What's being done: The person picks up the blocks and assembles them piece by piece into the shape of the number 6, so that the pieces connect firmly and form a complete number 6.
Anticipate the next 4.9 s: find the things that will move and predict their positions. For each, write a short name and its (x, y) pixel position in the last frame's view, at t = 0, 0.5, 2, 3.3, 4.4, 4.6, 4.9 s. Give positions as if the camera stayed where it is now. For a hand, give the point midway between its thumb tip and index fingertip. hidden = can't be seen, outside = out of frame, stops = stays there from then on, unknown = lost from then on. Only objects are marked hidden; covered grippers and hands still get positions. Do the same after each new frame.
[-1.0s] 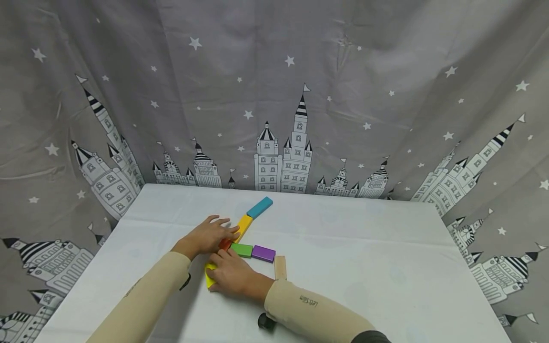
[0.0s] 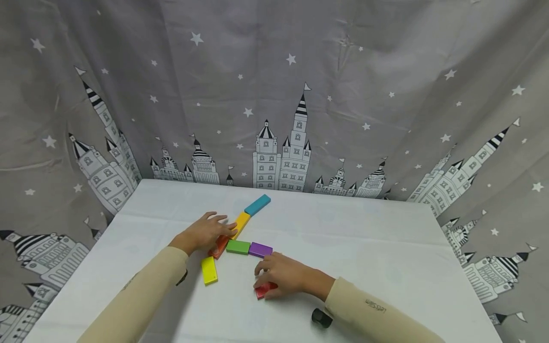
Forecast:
red rectangular block: (267, 290) (267, 290) (224, 291) stops
right hand: (248, 291) (253, 292) (209, 295) (234, 272) (265, 271) stops

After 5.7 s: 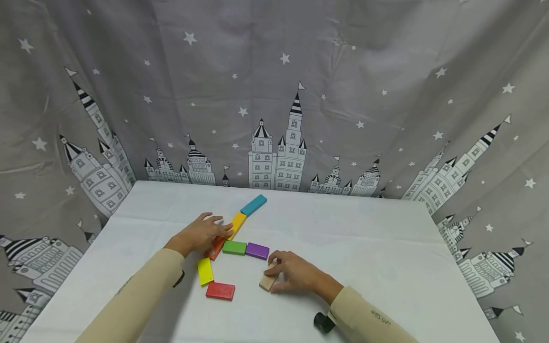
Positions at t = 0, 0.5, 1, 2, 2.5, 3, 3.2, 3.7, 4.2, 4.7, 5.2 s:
natural wood block: (269, 277) (261, 285) (249, 288) stops
purple rectangular block: (257, 251) (257, 251) (257, 251) (257, 251) (257, 251) (255, 251) (256, 251) (255, 251) (255, 257) stops
right hand: (256, 281) (251, 283) (239, 286) (235, 288) (236, 283) (247, 256) (246, 256) (244, 256) (244, 260) stops

